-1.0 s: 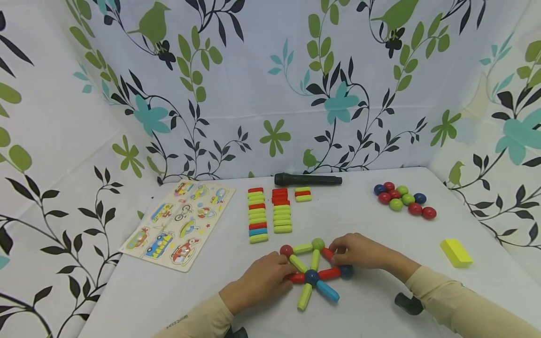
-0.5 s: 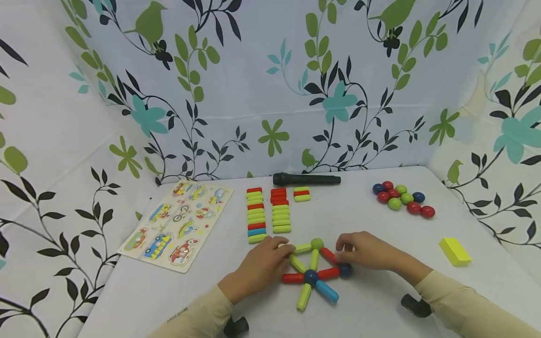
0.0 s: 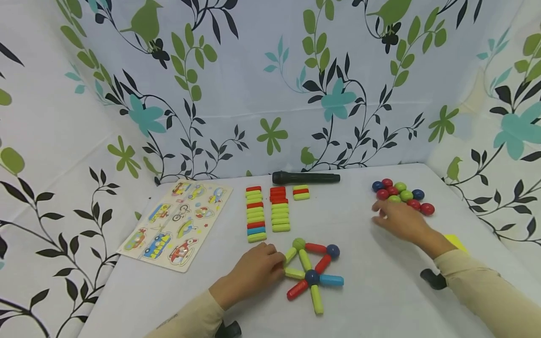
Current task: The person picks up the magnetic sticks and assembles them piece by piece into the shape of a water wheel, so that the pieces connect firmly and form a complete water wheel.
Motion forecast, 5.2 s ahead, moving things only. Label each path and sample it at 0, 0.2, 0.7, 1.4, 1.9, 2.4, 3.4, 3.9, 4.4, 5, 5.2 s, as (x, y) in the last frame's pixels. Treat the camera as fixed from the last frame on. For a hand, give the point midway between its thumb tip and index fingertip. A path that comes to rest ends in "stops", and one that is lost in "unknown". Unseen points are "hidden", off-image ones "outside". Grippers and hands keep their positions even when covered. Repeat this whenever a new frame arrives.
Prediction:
green magnetic ball: (394, 199) (394, 199) (391, 199) (358, 246) (345, 269) stops
lime magnetic stick: (301, 196) (301, 196) (301, 196) (301, 196) (301, 196) (301, 196) (301, 198) (308, 207) (332, 252) (332, 257) (332, 257)
left hand: (280, 269) (280, 280) stops
right hand: (367, 218) (393, 202) (387, 200) (353, 243) (339, 266) (324, 213) (300, 199) (306, 211) (330, 256) (327, 255) (337, 233)

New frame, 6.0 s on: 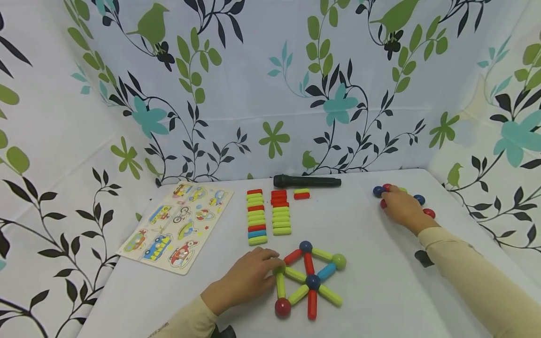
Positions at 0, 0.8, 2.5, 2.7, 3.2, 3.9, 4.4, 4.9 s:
magnetic stick-and-ball wheel: (313, 282) (318, 273) stops
green magnetic ball: (339, 262) (318, 241) (313, 241) stops
lime magnetic stick: (322, 253) (304, 247) (299, 249) stops
red magnetic ball: (384, 203) (362, 256) (348, 262) (348, 261) (348, 261) (349, 263) (352, 264) (344, 254)
red magnetic stick: (302, 196) (302, 196) (302, 196) (302, 196) (299, 196) (309, 210) (334, 245) (325, 243)
left hand: (276, 274) (284, 289) (289, 297) stops
right hand: (378, 204) (352, 256) (329, 191) unknown

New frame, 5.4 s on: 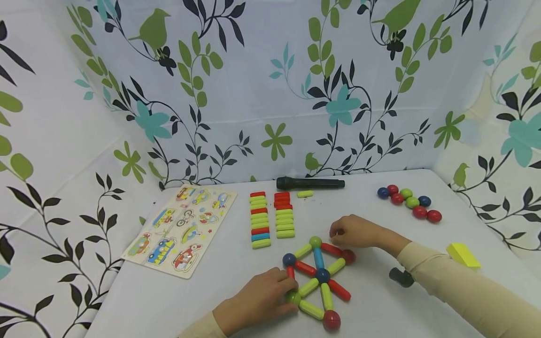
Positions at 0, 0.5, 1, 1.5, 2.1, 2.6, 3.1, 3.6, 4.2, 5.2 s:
red magnetic ball: (348, 256) (349, 255) (349, 256) (349, 256) (347, 255) (342, 249) stops
red magnetic ball: (419, 212) (414, 215) (410, 218) (360, 302) (355, 297) (353, 284) (356, 282) stops
right hand: (328, 239) (405, 209) (399, 220) (348, 302) (341, 300) (339, 289) (340, 284) (342, 282) (342, 285) (343, 236)

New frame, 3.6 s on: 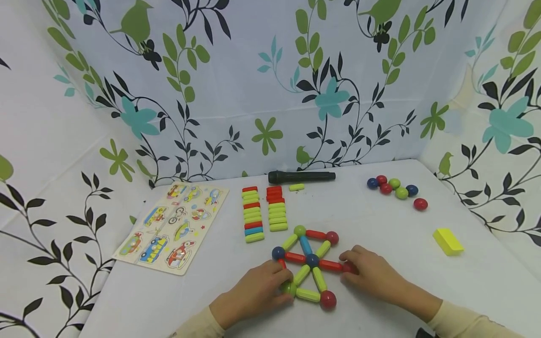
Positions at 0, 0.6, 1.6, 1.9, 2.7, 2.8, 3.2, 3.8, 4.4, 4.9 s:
lime magnetic stick: (296, 187) (296, 187) (296, 187) (296, 187) (293, 189) (293, 189) (297, 195) (344, 246) (339, 253) (339, 253)
right hand: (334, 271) (334, 274) (334, 228) (308, 192) (292, 191) (292, 191) (295, 196) (334, 241) (329, 243) (330, 238)

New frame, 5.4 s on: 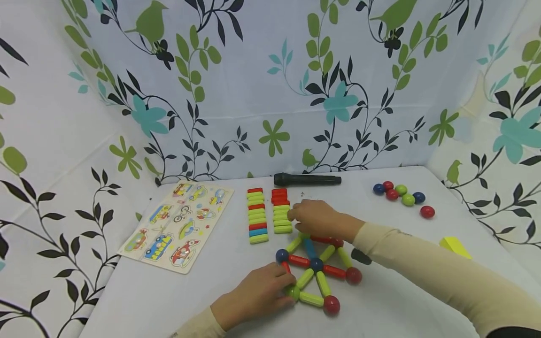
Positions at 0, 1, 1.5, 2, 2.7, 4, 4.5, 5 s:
lime magnetic stick: (282, 229) (276, 231) (307, 242) hidden hidden (342, 290) hidden hidden
right hand: (290, 227) (276, 233) (305, 246) (334, 299) (331, 297) (339, 289) (333, 297) (330, 305)

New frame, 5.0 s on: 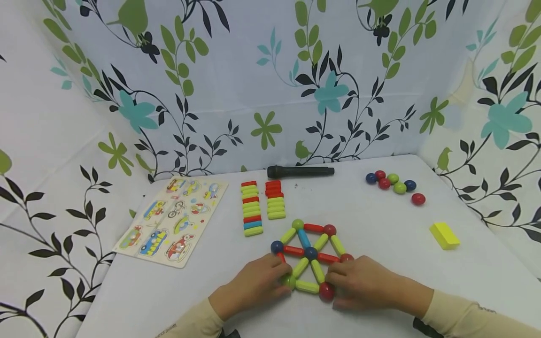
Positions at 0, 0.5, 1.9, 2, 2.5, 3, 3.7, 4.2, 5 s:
right hand: (323, 293) (322, 293) (334, 259) (332, 260) (327, 262) (329, 252) (336, 264) (335, 261) (337, 253)

